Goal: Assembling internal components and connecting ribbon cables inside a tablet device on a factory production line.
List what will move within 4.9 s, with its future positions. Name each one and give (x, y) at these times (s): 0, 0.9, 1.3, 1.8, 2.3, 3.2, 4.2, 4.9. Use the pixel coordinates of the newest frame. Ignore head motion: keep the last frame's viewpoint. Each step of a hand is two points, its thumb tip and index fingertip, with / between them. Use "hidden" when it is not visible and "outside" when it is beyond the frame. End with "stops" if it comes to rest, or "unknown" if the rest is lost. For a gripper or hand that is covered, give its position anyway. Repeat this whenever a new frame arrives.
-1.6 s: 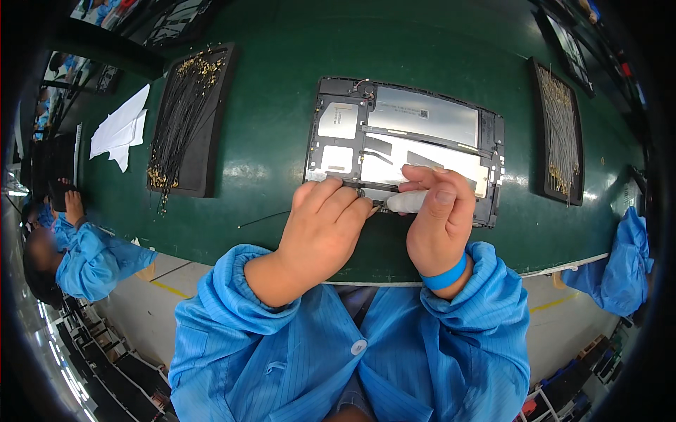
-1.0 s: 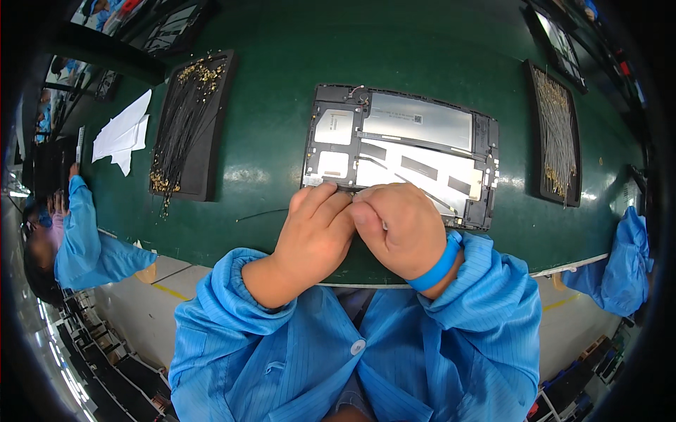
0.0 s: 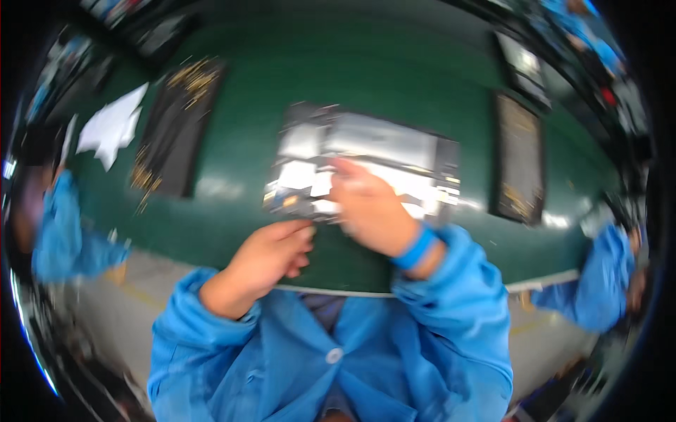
white tape-wrapped pressing tool: hidden hidden hidden (412, 287) (414, 286) (433, 238) (421, 238) (464, 245)
thin grey antenna cable: hidden hidden (536, 181) (333, 251) (325, 246) (348, 220) (351, 222) hidden
left hand: (305, 235)/(311, 232) (276, 224)/(285, 224) (280, 233)/(287, 229) (366, 298)/(376, 282) (359, 289)/(373, 273) (368, 244)/(378, 230) (370, 243)/(377, 231) (275, 171)/(267, 160)
right hand: (329, 185)/(325, 164) (506, 187)/(505, 193) (542, 200)/(538, 206) (387, 303)/(386, 300) (390, 291)/(381, 288) (465, 234)/(460, 210) (435, 243)/(438, 219) (482, 207)/(474, 197)

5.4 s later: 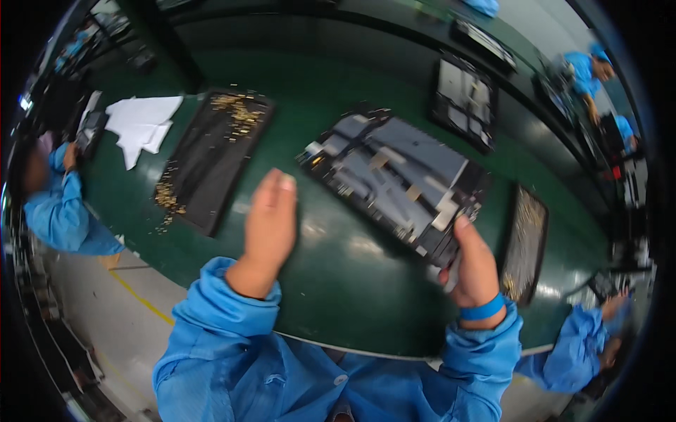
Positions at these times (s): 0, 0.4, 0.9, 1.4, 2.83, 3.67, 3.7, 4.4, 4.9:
open tablet chassis: (396, 188) (284, 23) (284, 23) (284, 23) (284, 23) hidden hidden hidden hidden
open tablet chassis: (465, 100) (465, 100) (471, 88) (384, 180) (383, 245) stops
white tape-wrapped pressing tool: (449, 276) (451, 154) (468, 145) (342, 322) (335, 332) (384, 330) (386, 327) (377, 298) (348, 311)
thin black antenna cable: hidden hidden hidden hidden (291, 179) (272, 298) stops
left hand: (291, 185)/(286, 175) (332, 200)/(330, 193) (338, 203)/(337, 199) (331, 194)/(346, 187) (273, 188)/(269, 182) (333, 306)/(341, 299) (334, 303)/(340, 296) (328, 293)/(336, 285) (324, 299)/(334, 287)
right hand: (464, 218)/(447, 240) (472, 115)/(468, 126) (488, 120)/(473, 127) (335, 286)/(326, 271) (309, 310)/(299, 307) (382, 299)/(366, 301) (396, 290)/(378, 290) (403, 301)/(395, 276) (331, 297)/(334, 291)

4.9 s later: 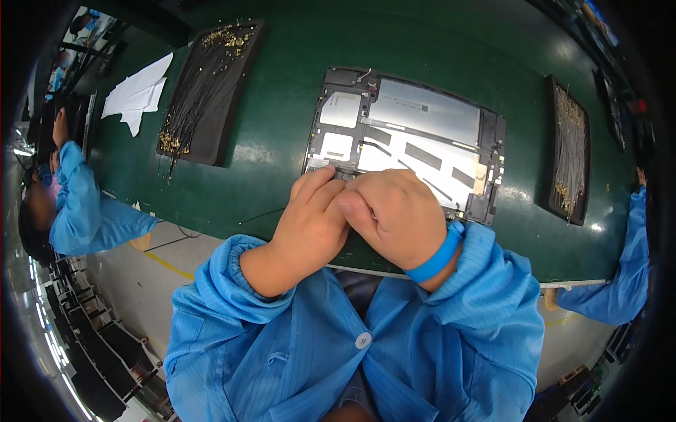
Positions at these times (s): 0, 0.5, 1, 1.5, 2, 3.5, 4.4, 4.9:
white tape-wrapped pressing tool: (372, 213) (411, 170) (411, 174) (399, 180) hidden (468, 270) (483, 215) (478, 216)
thin black antenna cable: (280, 210) (293, 168) (295, 163) (357, 211) hidden (387, 104) stops
thin grey antenna cable: hidden hidden hidden hidden hidden (354, 233) (350, 190) (349, 191)
left hand: (347, 212)/(355, 193) (288, 171)/(300, 175) (302, 168)/(312, 175) (348, 221)/(351, 214) (314, 201)/(327, 197) (423, 243)/(434, 232) (419, 216)/(427, 205) (420, 217)/(428, 206)
right hand: (347, 196)/(352, 192) (450, 129)/(420, 132) (450, 132)/(423, 134) (413, 133)/(399, 135) (363, 152)/(361, 151) (466, 242)/(456, 238) (511, 215)/(506, 190) (504, 218)/(503, 192)

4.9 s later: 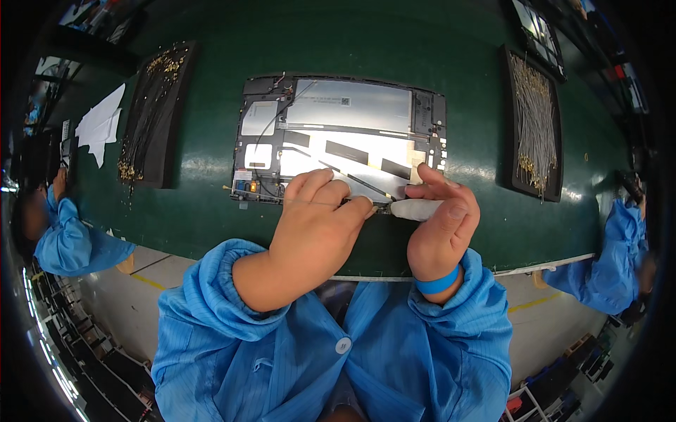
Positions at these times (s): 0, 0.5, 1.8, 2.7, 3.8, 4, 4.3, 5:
open tablet chassis: (340, 142) (340, 142) (340, 142) (340, 142) (335, 147) (337, 142) (318, 148) outside
white tape-wrapped pressing tool: (416, 210) (390, 201) (475, 193) (472, 198) (450, 239) (456, 240) (448, 242) (404, 42)
left hand: (359, 216)/(365, 204) (365, 219)/(372, 205) (257, 178)/(243, 168) (255, 182)/(240, 169) (257, 191)/(238, 167) (259, 186)/(242, 160) (227, 165)/(223, 154) (245, 135)/(233, 124)
right hand: (447, 209)/(445, 179) (390, 207)/(393, 203) (505, 162)/(492, 154) (499, 167)/(489, 155) (458, 188)/(452, 183) (461, 180)/(456, 174) (434, 178)/(417, 190) (416, 7)/(404, 17)

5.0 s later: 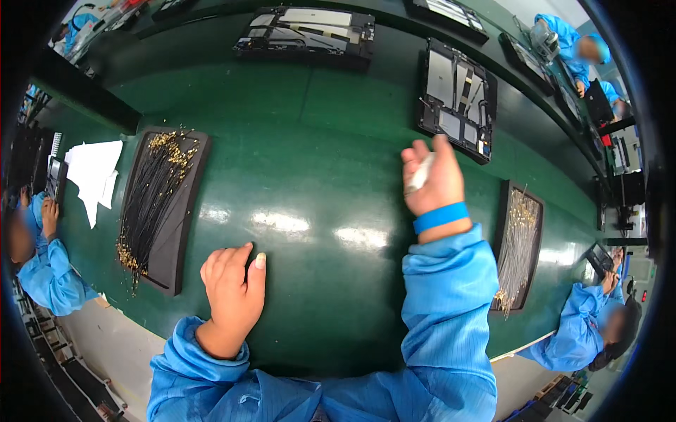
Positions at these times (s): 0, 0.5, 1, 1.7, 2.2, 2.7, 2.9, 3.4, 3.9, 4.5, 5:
open tablet chassis: (457, 100) (465, 90) (332, 236) (343, 245) (357, 286) (354, 266) stops
white tape-wrapped pressing tool: (420, 173) (457, 151) hidden hidden hidden (471, 330) (342, 384) (327, 379) (346, 390) (360, 376) (375, 333)
thin black antenna cable: hidden hidden hidden hidden hidden hidden hidden hidden (224, 347) (337, 351) (253, 320)
left hand: (261, 263)/(249, 248) (273, 264)/(257, 249) (241, 264)/(214, 245) (273, 258)/(263, 235) (286, 262)/(272, 240) (198, 237)/(195, 218) (183, 231)/(171, 214) (198, 209)/(192, 204) (296, 374)/(309, 360) (310, 365)/(321, 354) (318, 335)/(320, 326)
right hand: (442, 138)/(426, 140) (479, 121)/(464, 129) (292, 372)/(285, 362) (440, 209)/(443, 198) (447, 304)/(451, 290) (488, 306)/(510, 278) (329, 366)/(325, 336) (288, 362)/(286, 346) (318, 370)/(306, 372) (341, 355)/(334, 356) (409, 321)/(401, 292)

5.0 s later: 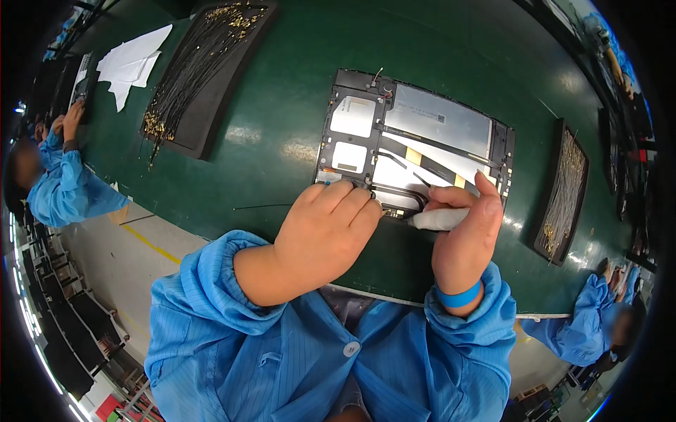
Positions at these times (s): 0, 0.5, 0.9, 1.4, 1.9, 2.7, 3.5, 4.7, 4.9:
white tape-wrapped pressing tool: (438, 219) (421, 216) (396, 213) (441, 192) (441, 193) (362, 169) hidden (480, 253) (484, 236)
thin black antenna cable: (285, 206) (289, 207) (291, 204) (296, 195) hidden hidden (385, 111) stops
thin grey antenna cable: hidden hidden hidden hidden hidden hidden (545, 242) (341, 218) (343, 223)
left hand: (365, 224)/(372, 208) (361, 231)/(373, 207) (364, 230)/(370, 207) (308, 183)/(321, 208) (332, 250)/(334, 234) (341, 227)/(345, 225) (326, 218)/(335, 218) (425, 233)/(433, 224) (426, 226)/(432, 217)
right hand: (483, 202)/(471, 173) (454, 226)/(454, 186) (394, 203)/(397, 198) (494, 164)/(462, 148) (497, 169)/(465, 148) (355, 175)/(356, 166) (538, 261)/(535, 263) (496, 222)/(488, 208) (515, 234)/(521, 213)

